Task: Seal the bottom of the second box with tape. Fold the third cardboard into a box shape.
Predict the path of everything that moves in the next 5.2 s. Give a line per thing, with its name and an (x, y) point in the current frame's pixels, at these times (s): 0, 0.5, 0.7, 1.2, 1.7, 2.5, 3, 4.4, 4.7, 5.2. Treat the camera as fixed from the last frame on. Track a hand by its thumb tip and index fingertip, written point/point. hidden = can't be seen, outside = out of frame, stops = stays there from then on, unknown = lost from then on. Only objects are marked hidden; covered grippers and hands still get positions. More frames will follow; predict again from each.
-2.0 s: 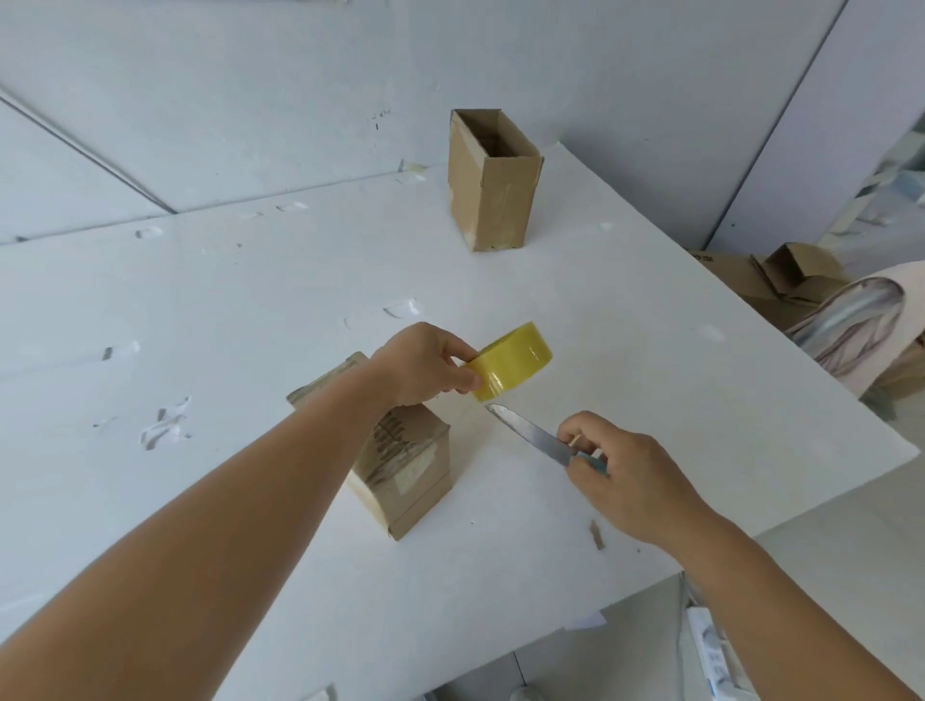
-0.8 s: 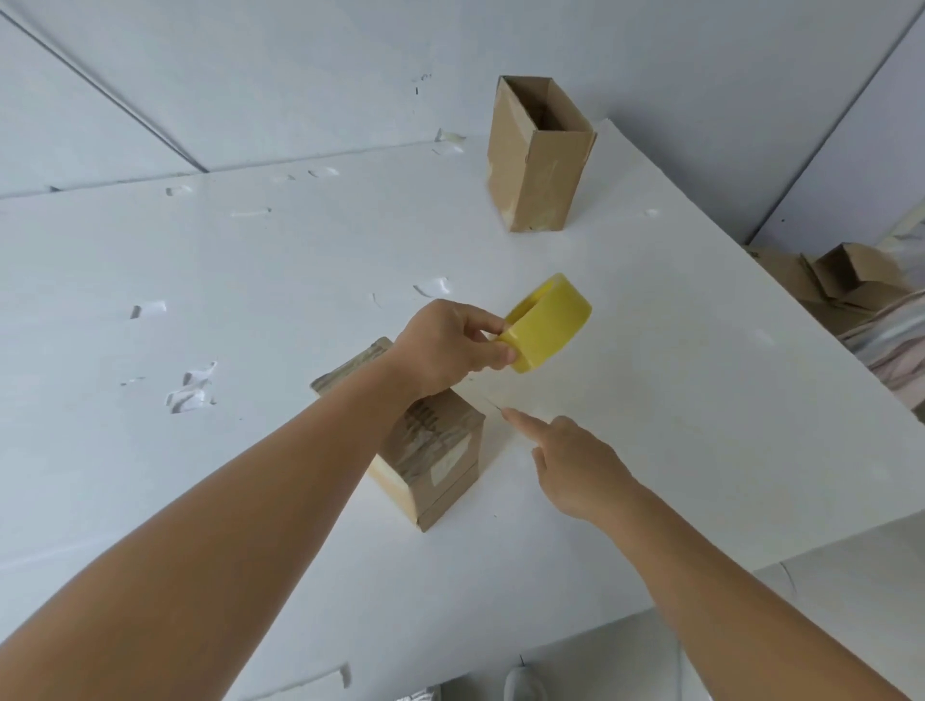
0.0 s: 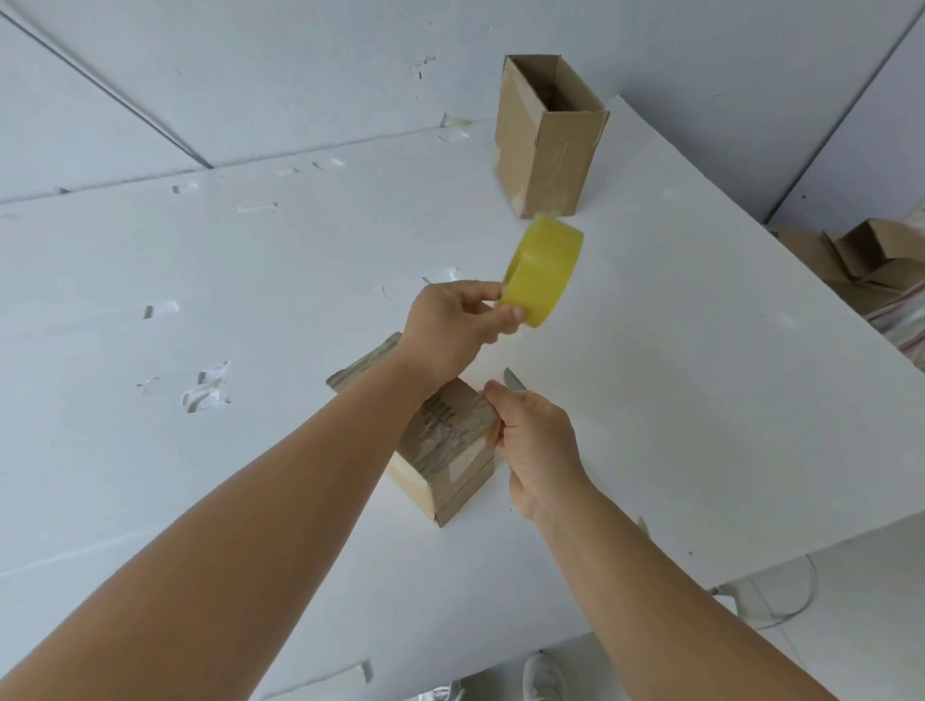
yellow tape roll: (542, 269) (529, 261) (524, 257) (547, 267) (575, 305) (636, 412) (619, 408) stops
small cardboard box: (437, 441) (437, 441) (437, 441) (437, 441) (437, 441) (433, 447) (431, 440) (420, 244) (455, 190) (474, 195)
left hand: (522, 312)/(521, 300) (508, 304)/(509, 294) (505, 302)/(506, 287) (516, 303)/(523, 290) (550, 328)/(541, 302) (498, 484)/(485, 374) (432, 487)/(410, 415) (362, 291)/(372, 253) (413, 230)/(430, 204) (455, 220)/(459, 214)
right hand: (482, 386)/(487, 408) (514, 397)/(499, 389) (485, 398)/(454, 381) (530, 309)/(536, 300) (561, 298)/(564, 319) (606, 422)/(620, 428) (446, 477)/(433, 391) (445, 287)/(438, 246) (489, 228)/(485, 185) (509, 235)/(511, 204)

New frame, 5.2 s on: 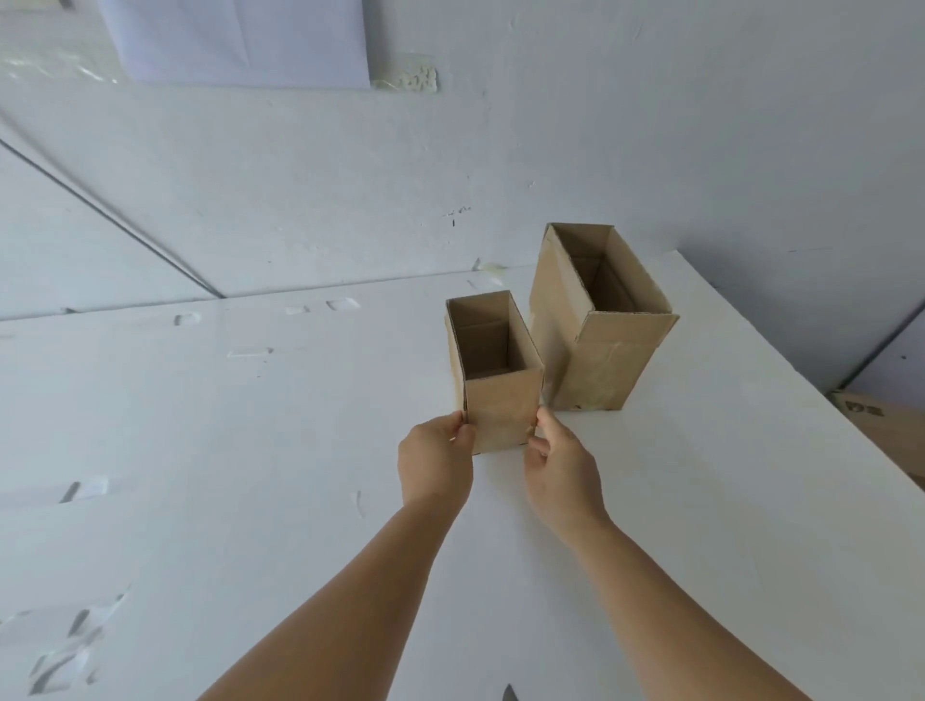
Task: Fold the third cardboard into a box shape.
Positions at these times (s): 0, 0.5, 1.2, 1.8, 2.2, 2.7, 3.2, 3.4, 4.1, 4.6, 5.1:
small cardboard box: (494, 371) (507, 348) stops
left hand: (460, 425)/(468, 411) (479, 416)/(478, 385) (309, 621)/(305, 542) unknown
right hand: (532, 445)/(538, 400) (524, 431)/(547, 381) (364, 622)/(387, 534) outside unknown

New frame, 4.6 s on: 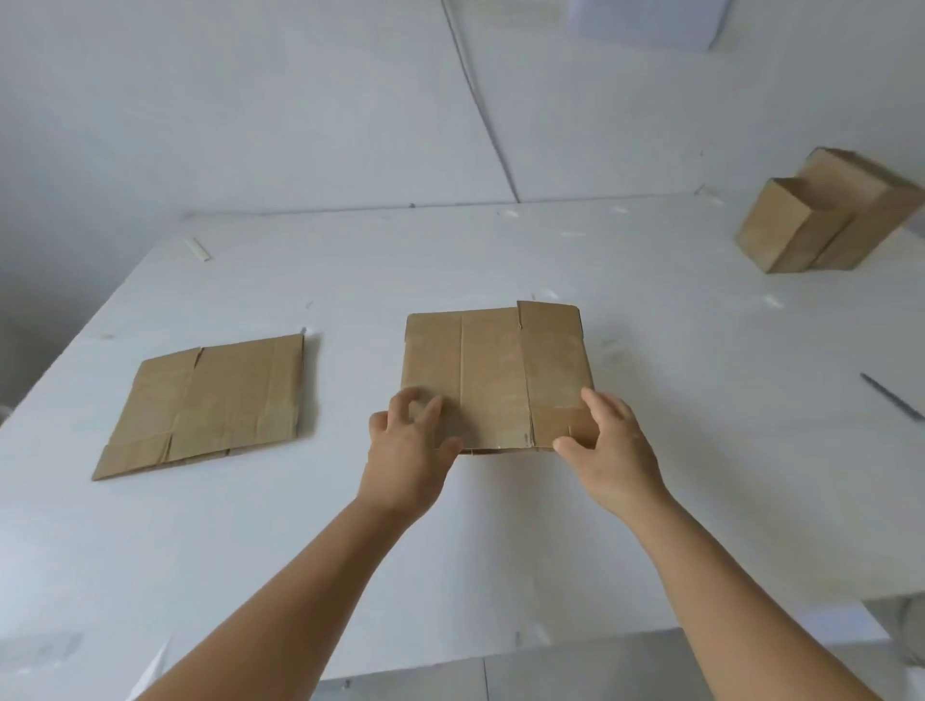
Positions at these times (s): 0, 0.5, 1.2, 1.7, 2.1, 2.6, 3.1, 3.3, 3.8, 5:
wide folding cardboard box: (496, 379) (794, 418) outside (903, 342) (917, 340) (905, 348) (869, 338) (862, 337) (856, 346) (867, 353)
left hand: (455, 431)/(443, 392) (777, 472)/(742, 422) (894, 321)/(889, 326) (870, 275)/(828, 278) (912, 336)/outside (902, 338)/(917, 335) (860, 330)/(849, 280) (853, 332)/(845, 257) (922, 341)/(895, 293) outside/(913, 300)
right hand: (559, 432)/(585, 380) (898, 492)/outside outside outside outside outside outside (911, 318)/(922, 249) (923, 329)/(922, 322) outside

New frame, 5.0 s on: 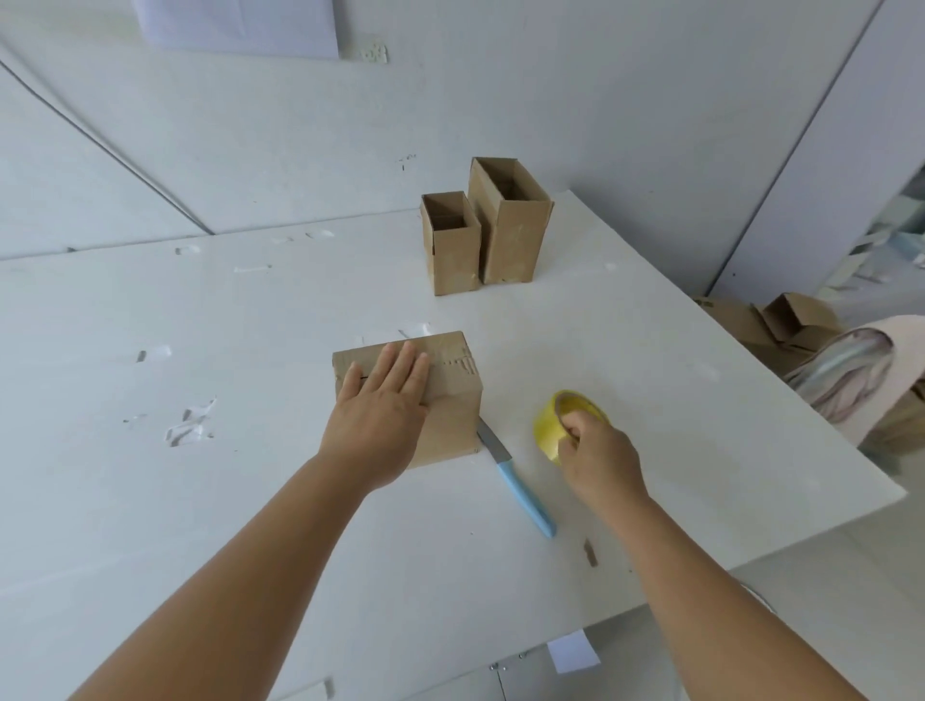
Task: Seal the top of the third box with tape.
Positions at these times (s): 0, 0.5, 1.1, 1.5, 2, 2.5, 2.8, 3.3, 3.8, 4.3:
yellow tape roll: (569, 425) (471, 298) (406, 304) (413, 294) (413, 307) (400, 329) (397, 323) (402, 322) (386, 322) (371, 327)
left hand: (421, 394)/(418, 343) (416, 385)/(409, 331) (388, 342)/(389, 351) (387, 346)/(384, 362) (374, 333)/(358, 359) (330, 357)/(329, 374) (330, 355)/(318, 369) (325, 375)/(323, 380) (321, 371)/(326, 384) (320, 378)/(325, 394)
right hand: (571, 440)/(564, 443) (483, 314)/(481, 296) (418, 323)/(420, 306) (420, 324)/(427, 317) (433, 321)/(467, 278) (431, 309)/(433, 288) (425, 311)/(432, 301) (425, 311)/(435, 310) (408, 309)/(416, 310) (401, 345)/(403, 307)

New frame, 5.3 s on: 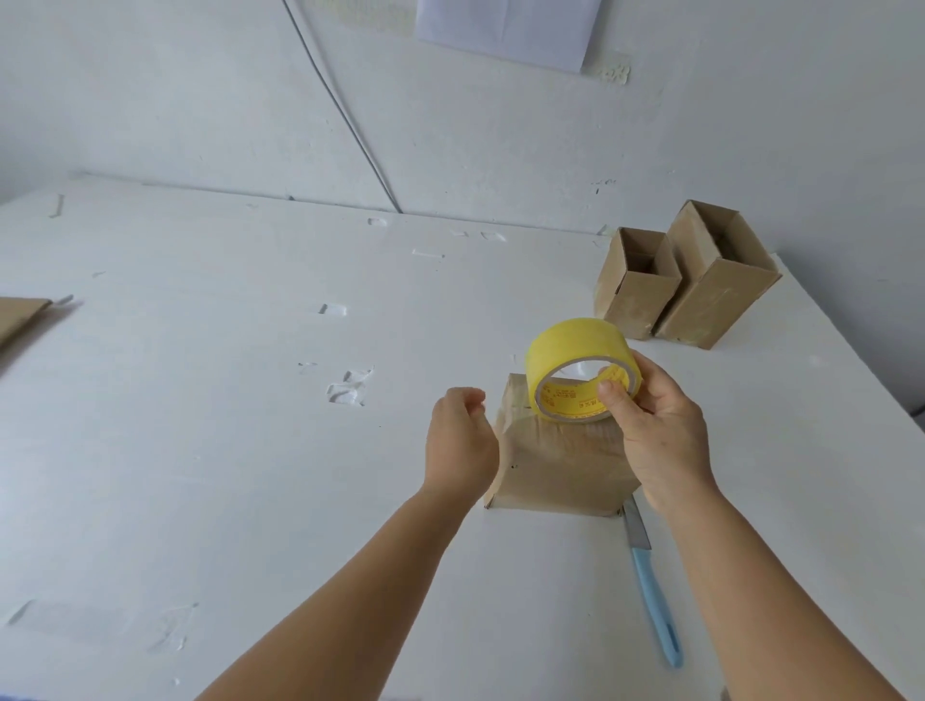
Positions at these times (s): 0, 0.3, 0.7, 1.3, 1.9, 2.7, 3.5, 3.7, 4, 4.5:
yellow tape roll: (582, 370) (580, 370) (581, 372) (675, 386) (748, 425) (705, 458) (563, 444) (570, 449) (571, 447) (605, 452)
wide folding cardboard box: (564, 448) (570, 449) (573, 449) (577, 447) (585, 447) (587, 444) (460, 474) stops
left hand: (471, 405)/(484, 393) (562, 453)/(533, 389) (566, 461)/(511, 405) (580, 460)/(548, 366) (590, 464)/(556, 369) (597, 458)/(562, 356) (563, 481)/(537, 380) (561, 475)/(544, 390) (561, 476)/(543, 398) (553, 425)/(536, 411)
right hand: (598, 378)/(610, 348) (597, 381)/(610, 352) (596, 382)/(612, 356) (672, 391)/(679, 352) (717, 375)/(719, 384) (682, 410)/(684, 419) (544, 390)/(541, 412) (565, 404)/(556, 425) (573, 406)/(569, 416) (601, 406)/(587, 425)

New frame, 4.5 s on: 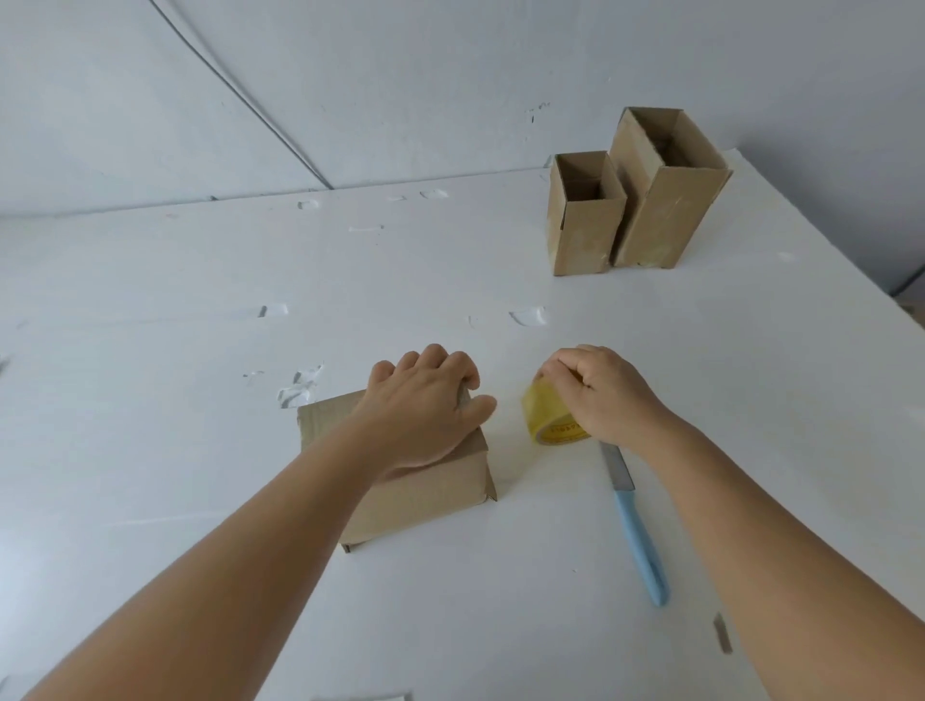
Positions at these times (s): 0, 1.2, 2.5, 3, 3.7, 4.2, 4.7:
yellow tape roll: (561, 408) (567, 388) (565, 364) (566, 355) (525, 296) (519, 289) (467, 266)
knife with blue handle: (633, 520) (626, 494) (549, 488) (582, 499) stops
wide folding cardboard box: (400, 465) (411, 482) (411, 482) (411, 482) (411, 482) (406, 473) (403, 484)
left hand: (493, 393)/(479, 380) (537, 390)/(543, 388) (536, 372)/(539, 365) (536, 372)/(540, 365) (510, 324)/(510, 321) (503, 320)/(505, 315) (461, 296)/(466, 296)
right hand: (548, 360)/(539, 383) (605, 492)/(609, 445) (557, 474)/(531, 448) (529, 413)/(520, 417) (482, 396)/(480, 418) (476, 409)/(477, 381) (484, 365)/(450, 367)

